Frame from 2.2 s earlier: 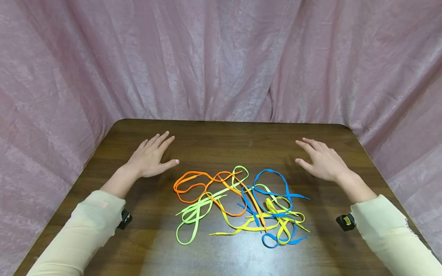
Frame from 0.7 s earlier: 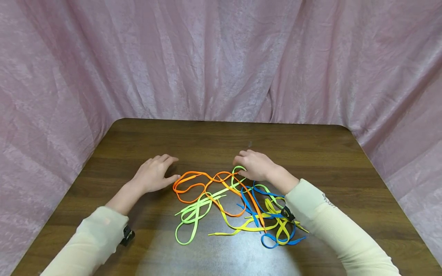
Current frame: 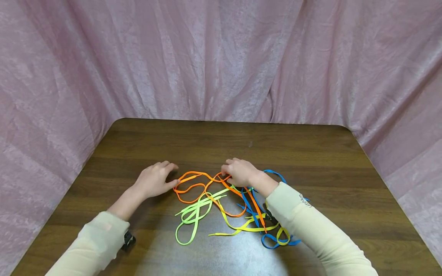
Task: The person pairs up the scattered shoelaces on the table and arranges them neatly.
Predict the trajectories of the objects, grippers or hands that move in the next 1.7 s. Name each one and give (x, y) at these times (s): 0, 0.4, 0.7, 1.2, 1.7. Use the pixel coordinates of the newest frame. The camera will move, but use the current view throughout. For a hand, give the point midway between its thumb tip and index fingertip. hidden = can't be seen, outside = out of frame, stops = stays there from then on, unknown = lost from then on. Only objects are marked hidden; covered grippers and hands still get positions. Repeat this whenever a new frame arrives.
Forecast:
orange shoelace: (175, 189) (178, 189) (178, 189) (181, 183) (185, 180)
left hand: (177, 175) (178, 178) (180, 179) (181, 183) (180, 184)
right hand: (224, 178) (227, 178) (227, 173) (227, 159) (231, 148)

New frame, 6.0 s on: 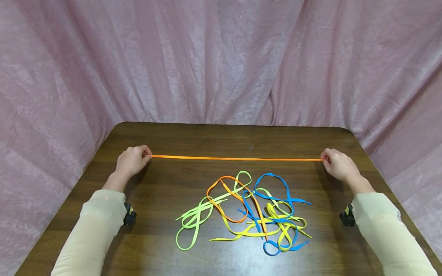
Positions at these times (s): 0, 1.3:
orange shoelace: (236, 159) (236, 148)
left hand: (149, 156) (155, 143)
right hand: (321, 160) (316, 148)

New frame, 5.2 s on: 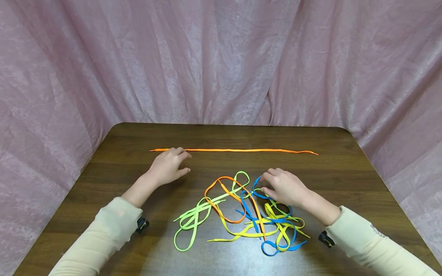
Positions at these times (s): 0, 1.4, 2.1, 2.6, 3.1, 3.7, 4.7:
orange shoelace: (206, 193) (206, 192) (211, 183) (205, 192) (204, 192) (216, 179) (210, 174)
left hand: (189, 164) (207, 186) (224, 211) (230, 220) (229, 215) (216, 201) (179, 173)
right hand: (259, 186) (254, 198) (255, 182) (255, 180) (254, 179) (264, 173) (283, 169)

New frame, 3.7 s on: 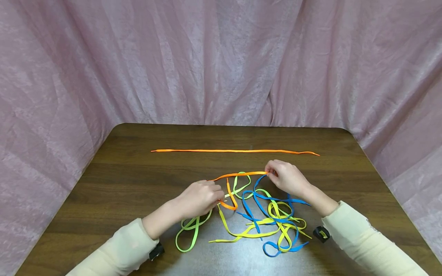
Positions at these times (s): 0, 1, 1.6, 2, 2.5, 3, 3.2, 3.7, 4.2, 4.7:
orange shoelace: (217, 179) (211, 175) (214, 172) (221, 171) (229, 170) (234, 170) (235, 169) (236, 168) (236, 163) (236, 158)
left hand: (217, 201) (180, 173) (173, 172) (168, 170) (160, 167) (155, 167) (154, 167) (150, 167) (151, 160) (151, 156)
right hand: (266, 173) (284, 170) (289, 169) (297, 168) (305, 167) (312, 167) (316, 167) (320, 166) (321, 163) (319, 157)

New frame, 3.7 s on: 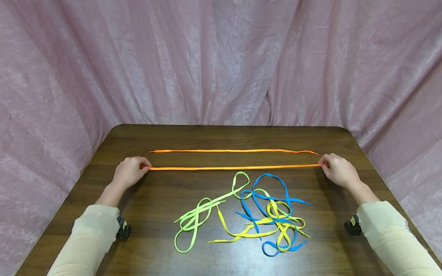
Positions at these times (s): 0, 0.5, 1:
orange shoelace: (235, 168) (235, 163) (235, 158)
left hand: (148, 167) (149, 160) (149, 156)

